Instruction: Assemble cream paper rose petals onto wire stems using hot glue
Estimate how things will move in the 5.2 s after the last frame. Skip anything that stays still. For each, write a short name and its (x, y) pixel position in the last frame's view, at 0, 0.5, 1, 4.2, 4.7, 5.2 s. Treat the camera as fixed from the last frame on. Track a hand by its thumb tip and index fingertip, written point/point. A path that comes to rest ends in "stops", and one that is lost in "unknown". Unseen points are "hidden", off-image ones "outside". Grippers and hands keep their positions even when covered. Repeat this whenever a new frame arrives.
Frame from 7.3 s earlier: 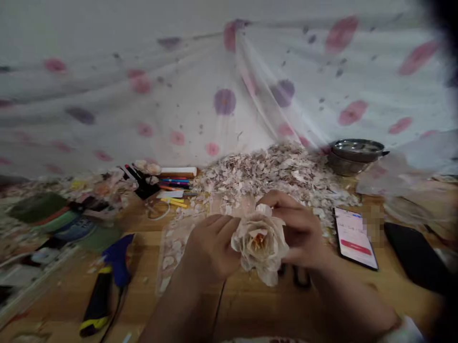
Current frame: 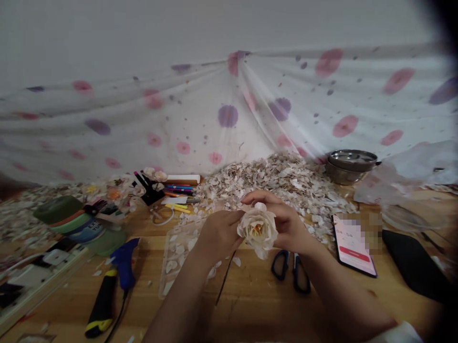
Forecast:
cream paper rose on wire stem: (258, 229) (257, 228) (262, 227) hidden (121, 203) (212, 238)
cream paper petal: hidden hidden hidden hidden (202, 244) (239, 278)
right hand: (254, 244)/(250, 228) (248, 240)/(249, 224) (250, 242)/(253, 224) (194, 273)/(192, 274) (204, 239)/(206, 240) (255, 275)/(249, 284)

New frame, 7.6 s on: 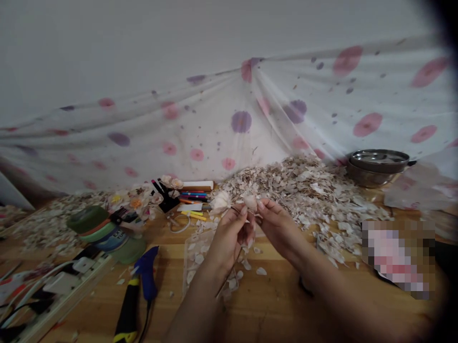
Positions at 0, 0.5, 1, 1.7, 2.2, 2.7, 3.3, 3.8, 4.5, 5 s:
cream paper rose on wire stem: (223, 202) (273, 237) (251, 226) (260, 219) (258, 216) (258, 216) (252, 239) (244, 245) (234, 233) (236, 232)
cream paper petal: (250, 203) (318, 249) (328, 238) (333, 187) (269, 213) (270, 208) (260, 231) (249, 236) (253, 224) (249, 226)
left hand: (253, 210)/(250, 215) (294, 255)/(289, 267) (246, 212)/(246, 215) (247, 225)/(248, 227) (242, 222)/(245, 223) (248, 237)/(246, 226) (249, 241)/(233, 240) (229, 237)/(215, 252) (234, 212)/(235, 217) (237, 215)/(236, 218)
right hand: (258, 205)/(256, 209) (317, 247)/(316, 252) (336, 234)/(329, 236) (345, 189)/(342, 190) (272, 215)/(276, 219) (276, 212)/(279, 216) (268, 235)/(271, 238) (256, 235)/(257, 236) (253, 235)/(240, 211) (247, 234)/(239, 223)

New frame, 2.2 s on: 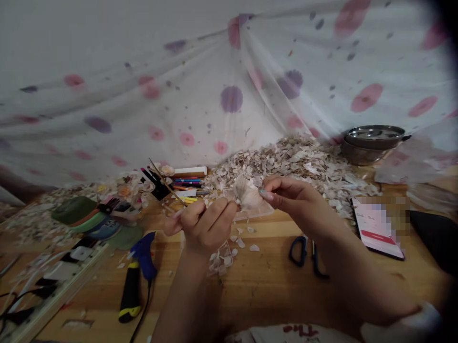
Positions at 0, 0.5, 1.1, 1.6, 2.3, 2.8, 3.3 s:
cream paper rose on wire stem: (248, 197) (247, 197) (241, 219) (232, 225) (225, 215) stops
cream paper petal: (258, 192) (259, 188) (248, 210) (238, 216) (242, 204) (239, 207) (245, 192)
left hand: (231, 204)/(234, 205) (237, 217)/(235, 207) (238, 221)/(223, 221) (216, 219)/(202, 234) (225, 195)/(226, 199) (228, 197)/(227, 200) (224, 191)/(221, 195)
right hand: (261, 195)/(265, 198) (265, 192)/(268, 196) (255, 215)/(259, 217) (244, 215)/(247, 216) (243, 215)/(229, 193) (236, 214)/(229, 205) (249, 191)/(246, 201)

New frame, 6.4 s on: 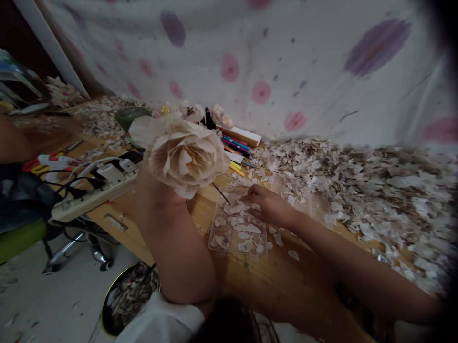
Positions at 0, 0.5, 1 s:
left hand: (174, 114)/(183, 125) (200, 115)/(191, 133) (206, 128)/(190, 129)
right hand: (249, 211)/(240, 203) (242, 207)/(235, 207) (240, 223)/(237, 225)

